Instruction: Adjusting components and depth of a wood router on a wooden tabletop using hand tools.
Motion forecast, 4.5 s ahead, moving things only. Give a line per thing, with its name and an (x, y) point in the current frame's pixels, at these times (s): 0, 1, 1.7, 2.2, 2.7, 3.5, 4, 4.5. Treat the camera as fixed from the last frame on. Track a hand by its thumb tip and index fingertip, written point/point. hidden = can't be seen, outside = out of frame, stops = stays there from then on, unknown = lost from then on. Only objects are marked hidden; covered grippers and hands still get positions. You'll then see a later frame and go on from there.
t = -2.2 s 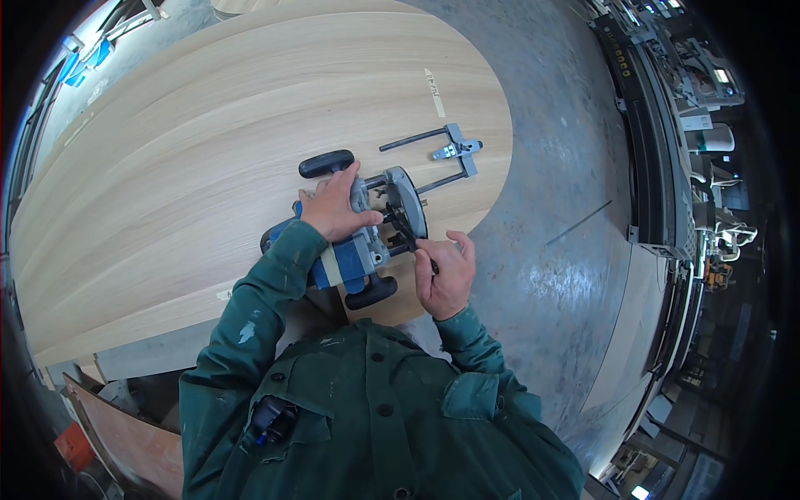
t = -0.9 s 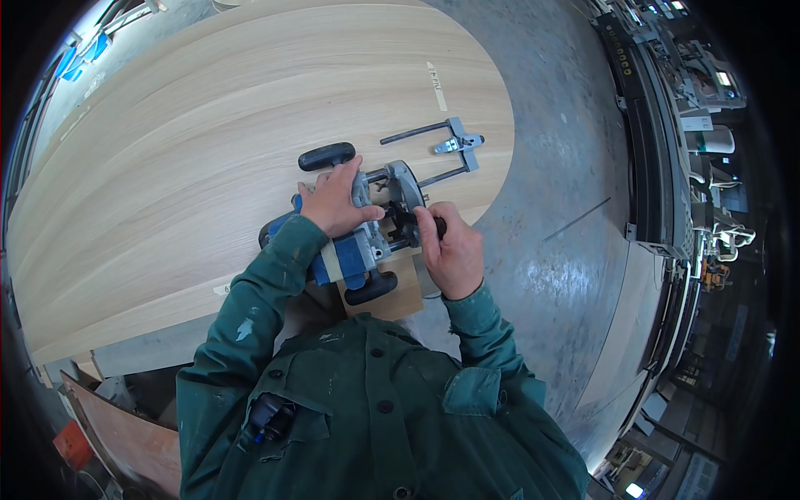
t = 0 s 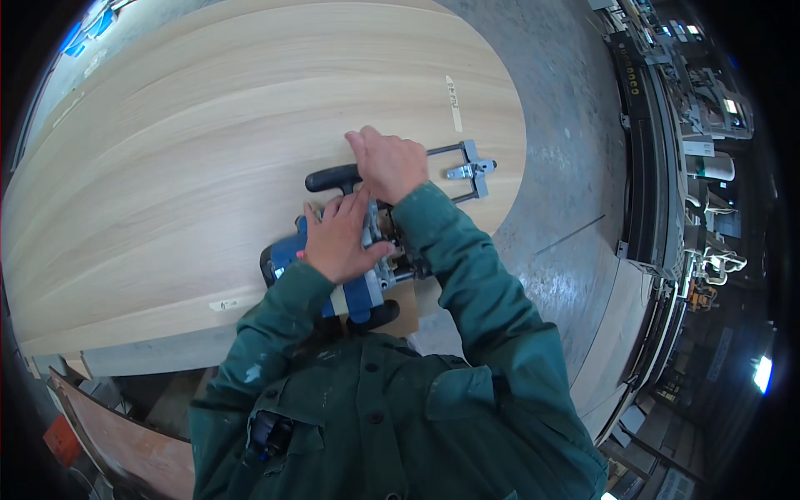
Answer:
blue plunge router: (350, 255) (354, 250) (349, 249) (335, 243) (335, 241) (332, 240) (335, 246) (348, 260)
left hand: (388, 251)/(364, 186) (392, 240)/(369, 181) (385, 229)/(364, 179) (384, 249)/(375, 212) (386, 254)/(376, 218) (385, 252)/(375, 219) (383, 249)/(377, 218) (379, 268)/(379, 231)
right hand: (353, 137)/(367, 148) (448, 262)/(435, 249) (384, 228)/(377, 217) (365, 146)/(347, 161) (359, 117)/(361, 131) (360, 117)/(366, 132) (354, 116)/(361, 123) (352, 137)/(336, 139)

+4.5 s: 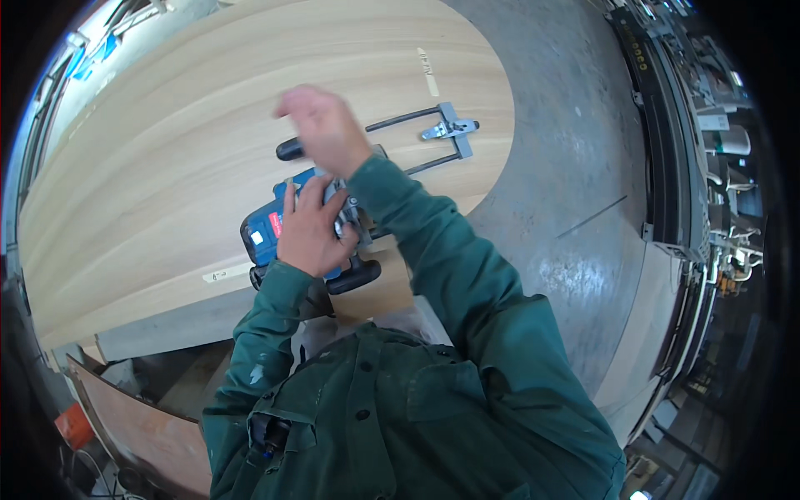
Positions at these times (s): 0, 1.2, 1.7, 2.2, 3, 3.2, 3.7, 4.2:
blue plunge router: (315, 221) (325, 211) (325, 204) (335, 204) (329, 222) (342, 218) (334, 204) (292, 215)
left hand: (346, 228)/(344, 192) (344, 222)/(348, 190) (349, 220)/(347, 188) (366, 238)/(359, 205) (344, 248)/(346, 212) (329, 227)/(328, 190) (300, 185)/(293, 171) (225, 230)/(210, 230)
right hand: (287, 99)/(278, 105) (416, 265)/(415, 254) (395, 212)/(393, 186) (409, 230)/(409, 211) (444, 326)/(450, 317) (459, 358)/(458, 359) (508, 331)/(508, 329) (536, 229)/(535, 225)

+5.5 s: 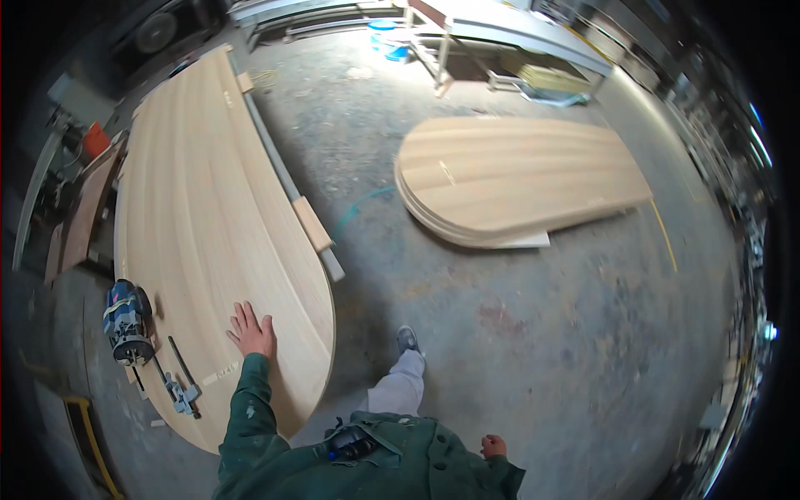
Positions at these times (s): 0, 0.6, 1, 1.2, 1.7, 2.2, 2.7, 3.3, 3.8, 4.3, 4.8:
dark-handled screwdriver: hidden hidden hidden hidden hidden hidden (150, 98) (150, 98) (150, 102) (171, 68) (239, 49)
left hand: (268, 321)/(246, 305) (258, 250)/(236, 246) (236, 250)/(218, 261) (217, 241)/(202, 254) (200, 143)/(186, 150) (210, 98)/(197, 104) (201, 81)/(190, 88) (201, 75)/(192, 80) (201, 75)/(192, 81) (198, 76)/(189, 80) (240, 56)/(236, 65)
right hand: (489, 438)/(491, 435) (491, 281)/(489, 284) (409, 147)/(410, 151) (386, 122)/(387, 126) (360, 109)/(363, 113) (315, 60)/(316, 63) (248, 51)/(248, 52) (160, 96)/(159, 98) (160, 100)/(160, 101) (184, 69)/(183, 70) (238, 51)/(240, 52)

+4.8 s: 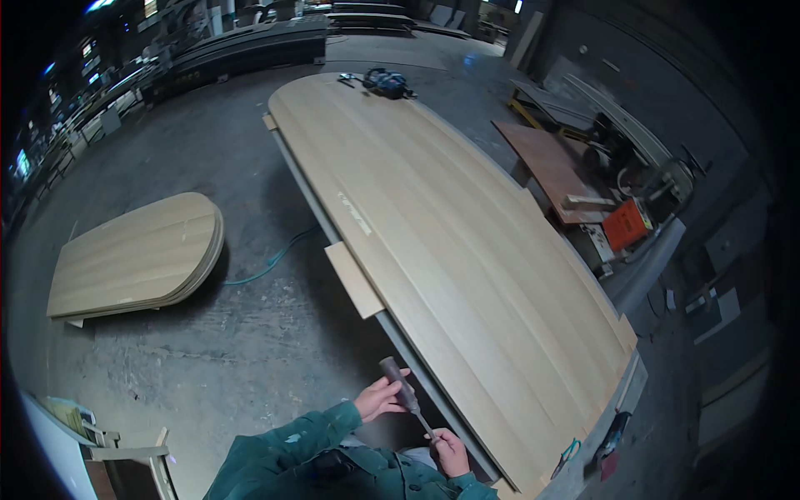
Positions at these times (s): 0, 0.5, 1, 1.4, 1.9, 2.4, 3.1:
dark-handled screwdriver: (409, 399) (243, 287) (174, 190) (190, 136) (222, 89) (241, 70) (286, 56)
left hand: (399, 384)/(408, 374) (232, 295)/(237, 288) (163, 221)/(171, 218) (178, 160)/(187, 157) (210, 106)/(217, 105) (230, 78)/(236, 79) (289, 53)/(290, 55)
right hand: (435, 441)/(428, 439) (302, 286)/(296, 292) (212, 169)/(203, 185) (218, 129)/(212, 137) (238, 90)/(234, 93) (255, 76)/(251, 79) (312, 59)/(311, 61)

